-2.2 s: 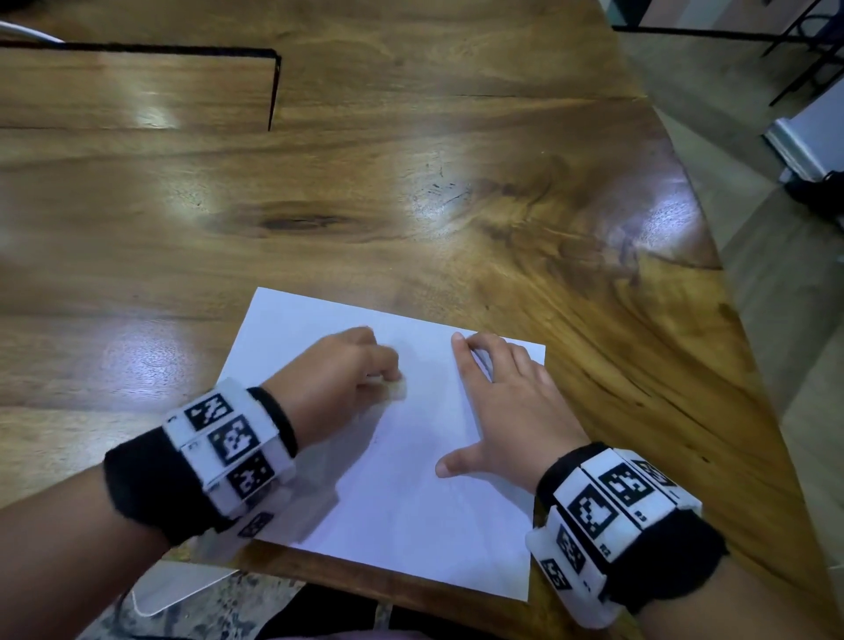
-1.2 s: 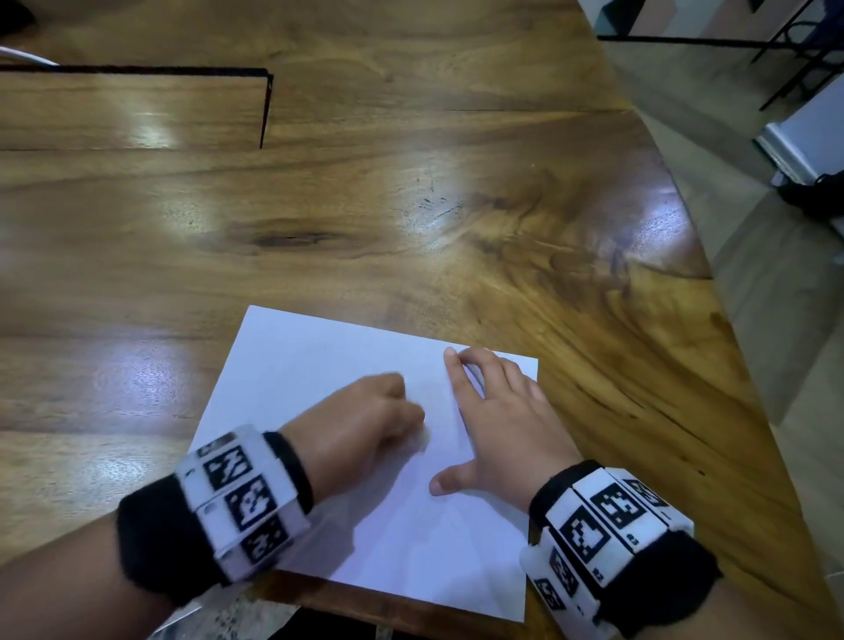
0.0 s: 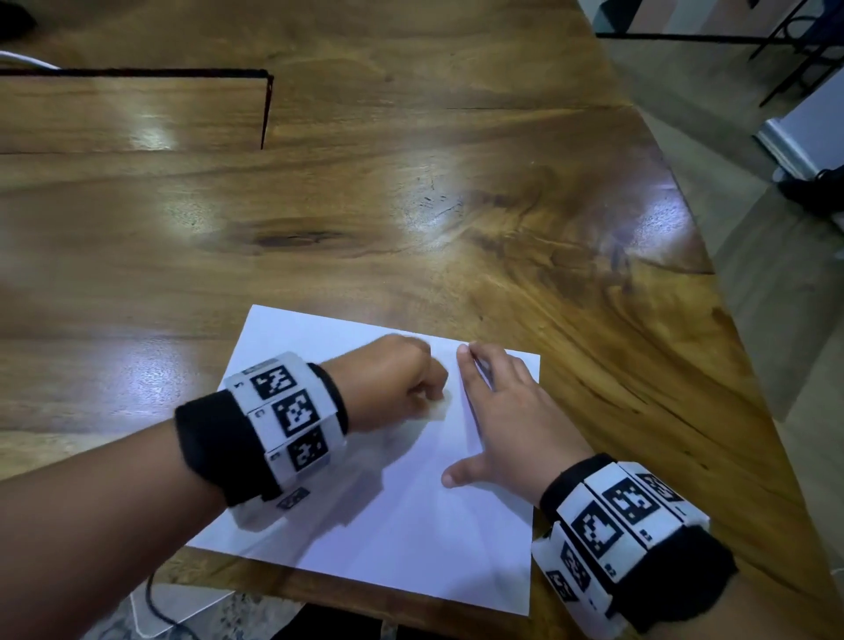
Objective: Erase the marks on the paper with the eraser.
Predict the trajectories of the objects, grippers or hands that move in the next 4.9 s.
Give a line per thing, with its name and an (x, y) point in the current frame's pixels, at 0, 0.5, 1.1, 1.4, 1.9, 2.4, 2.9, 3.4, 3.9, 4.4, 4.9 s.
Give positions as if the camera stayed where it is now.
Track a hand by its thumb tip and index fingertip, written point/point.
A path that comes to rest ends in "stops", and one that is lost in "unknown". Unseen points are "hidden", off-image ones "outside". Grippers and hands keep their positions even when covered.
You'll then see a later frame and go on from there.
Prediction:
small white eraser: (434, 409) (411, 463) (419, 391) (392, 491) (396, 460) (382, 520) (381, 504) (416, 412) (425, 444) (421, 476) (382, 520)
white sheet of paper: (374, 445) (375, 445) (375, 446) (377, 446) (376, 430) (374, 426) (373, 422) (374, 401) stops
left hand: (436, 402)/(433, 397) (414, 448)/(416, 451) (424, 396)/(420, 391) (402, 484)/(402, 489) (401, 458)/(404, 446) (381, 514)/(386, 517) (383, 499)/(393, 497) (416, 410)/(425, 393) (429, 452)/(423, 447) (427, 467)/(414, 475) (376, 517)/(372, 519)
right hand: (430, 470)/(456, 331) (429, 470)/(457, 330) (429, 474)/(457, 333) (433, 475)/(456, 337) (430, 506)/(443, 345) (430, 503)/(443, 342) (431, 495)/(440, 337) (439, 502)/(427, 344) stops

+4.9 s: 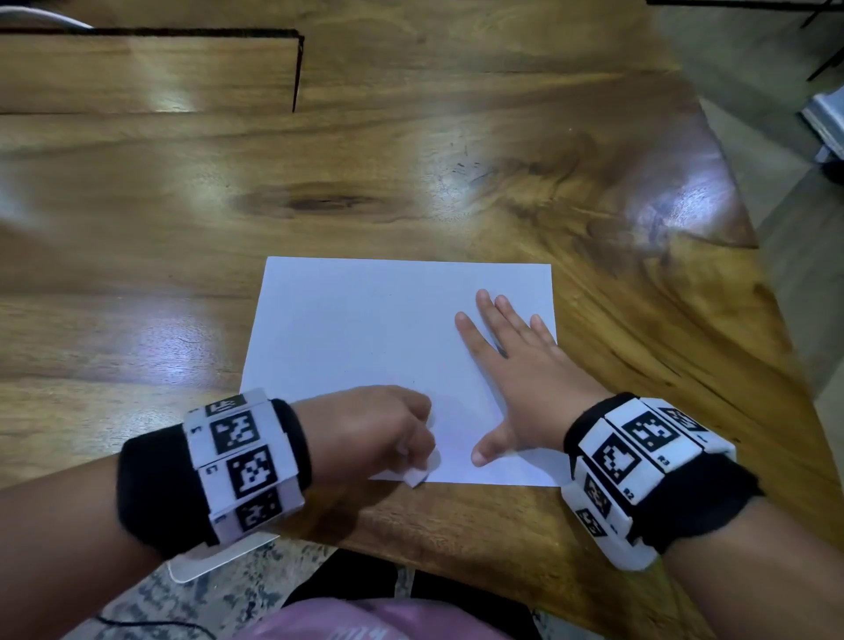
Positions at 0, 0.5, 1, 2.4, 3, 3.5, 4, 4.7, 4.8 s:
small white eraser: (414, 475) (396, 464) (397, 433) (384, 427) (464, 319) (460, 334) (439, 336) (460, 324) (463, 323)
white sheet of paper: (406, 364) (406, 364) (405, 363) (369, 405) (367, 405) (349, 416) (360, 417) stops
left hand: (408, 472)/(405, 473) (397, 467)/(384, 449) (396, 417)/(407, 425) (394, 428)/(397, 426) (463, 314)/(474, 303) (460, 328)/(471, 319) (444, 335)/(446, 322) (469, 318)/(470, 308) (465, 316)/(467, 306)
right hand: (468, 462)/(459, 310) (468, 461)/(459, 308) (466, 461)/(460, 309) (440, 457)/(465, 322) (458, 435)/(507, 301) (455, 440)/(495, 302) (456, 441)/(483, 305) (453, 461)/(486, 310) (453, 464)/(486, 311)

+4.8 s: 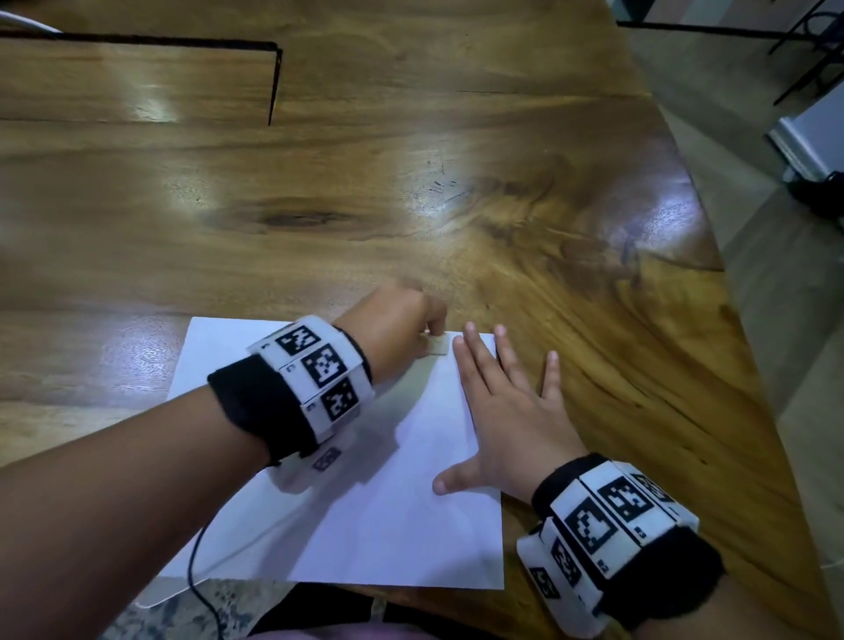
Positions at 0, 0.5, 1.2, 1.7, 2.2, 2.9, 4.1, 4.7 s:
small white eraser: (437, 344) (426, 370) (452, 344) (447, 367) (427, 390) (369, 425) (395, 402) (410, 434)
white sheet of paper: (331, 442) (331, 442) (329, 442) (329, 442) (329, 444) (326, 444) (325, 413) (332, 411)
left hand: (438, 338)/(441, 328) (415, 360)/(423, 363) (451, 338)/(455, 330) (449, 364)/(444, 363) (417, 378)/(415, 372) (376, 418)/(367, 415) (395, 395)/(407, 385) (405, 430)/(395, 431)
right hand: (424, 490)/(459, 332) (424, 487)/(462, 332) (438, 483)/(474, 329) (438, 484)/(477, 330) (439, 487)/(475, 331) (440, 488)/(477, 331) (438, 435)/(464, 301) (447, 475)/(464, 321)

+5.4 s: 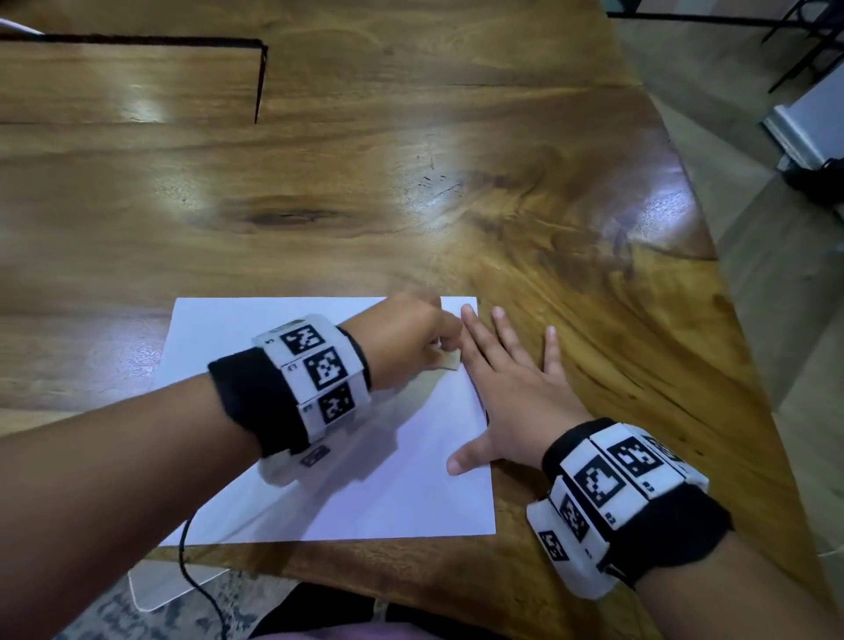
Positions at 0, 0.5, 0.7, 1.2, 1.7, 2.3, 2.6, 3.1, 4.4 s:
small white eraser: (448, 359) (427, 389) (396, 445) (424, 387) (437, 386) (388, 458) (434, 413) (423, 432) (443, 437)
left hand: (449, 354)/(452, 346) (425, 386)/(420, 384) (394, 416)/(398, 424) (419, 380)/(426, 377) (444, 375)/(448, 373) (389, 436)/(393, 449) (441, 409)/(432, 410) (411, 410)/(413, 396) (449, 426)/(444, 429)
right hand: (438, 473)/(455, 317) (441, 474)/(454, 317) (442, 474)/(455, 317) (441, 474)/(454, 318) (441, 474)/(454, 317) (443, 490)/(457, 345) (440, 505)/(460, 346) (443, 510)/(460, 349) (443, 514)/(459, 349)

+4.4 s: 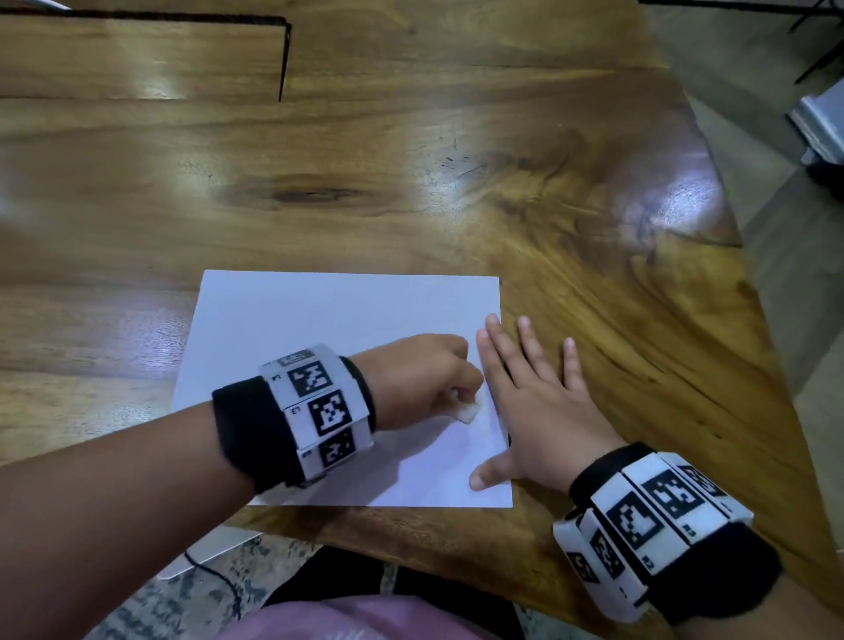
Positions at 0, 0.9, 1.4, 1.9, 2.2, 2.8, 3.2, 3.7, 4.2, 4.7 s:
small white eraser: (464, 412) (466, 431) (465, 457) (426, 385) (433, 401) (394, 443) (433, 417) (397, 448) (442, 356) (464, 341)
left hand: (470, 402)/(465, 404) (462, 418)/(470, 420) (471, 437)/(473, 440) (432, 381)/(426, 382) (435, 394)/(426, 398) (384, 405)/(391, 400) (441, 400)/(430, 398) (407, 432)/(394, 425) (435, 347)/(446, 345) (466, 333)/(469, 325)
right hand: (462, 486)/(481, 328) (462, 486)/(481, 328) (461, 485)/(482, 326) (462, 487)/(481, 327) (464, 487)/(482, 327) (464, 487)/(482, 328) (462, 485)/(483, 326) (462, 468)/(483, 323) (465, 444)/(494, 291) (466, 447)/(495, 294)

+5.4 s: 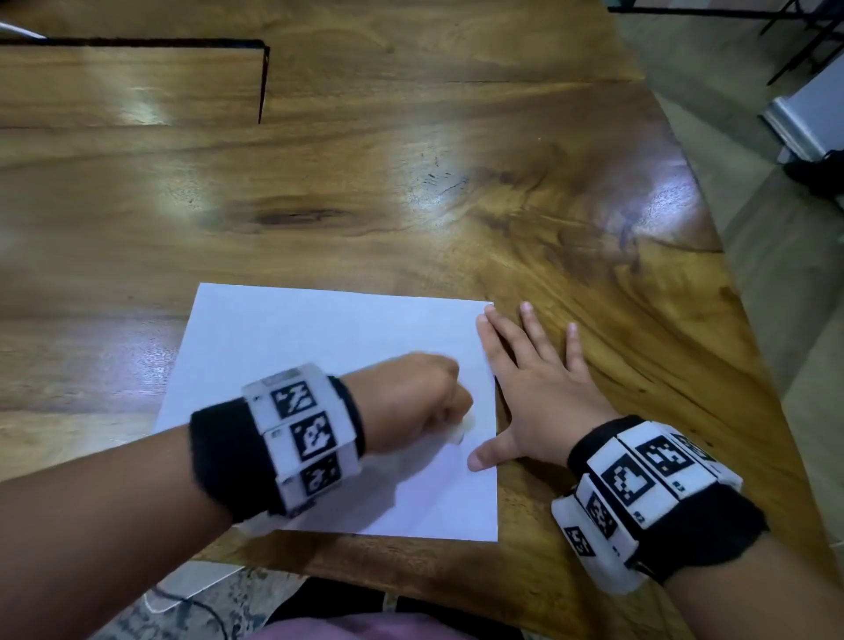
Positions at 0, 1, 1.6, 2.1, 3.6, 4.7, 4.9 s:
small white eraser: (454, 433) (421, 471) (455, 450) (421, 478) (484, 484) (385, 451) (339, 457)
left hand: (452, 413)/(451, 421) (424, 453)/(433, 451) (460, 437)/(453, 445) (424, 452)/(426, 452) (487, 466)/(486, 466) (380, 423)/(386, 414) (340, 431)/(347, 432)
right hand: (459, 467)/(481, 312) (460, 515)/(479, 350) (465, 515)/(478, 351) (469, 518)/(481, 352) (471, 523)/(479, 353) (469, 516)/(478, 350) (469, 515)/(484, 345)

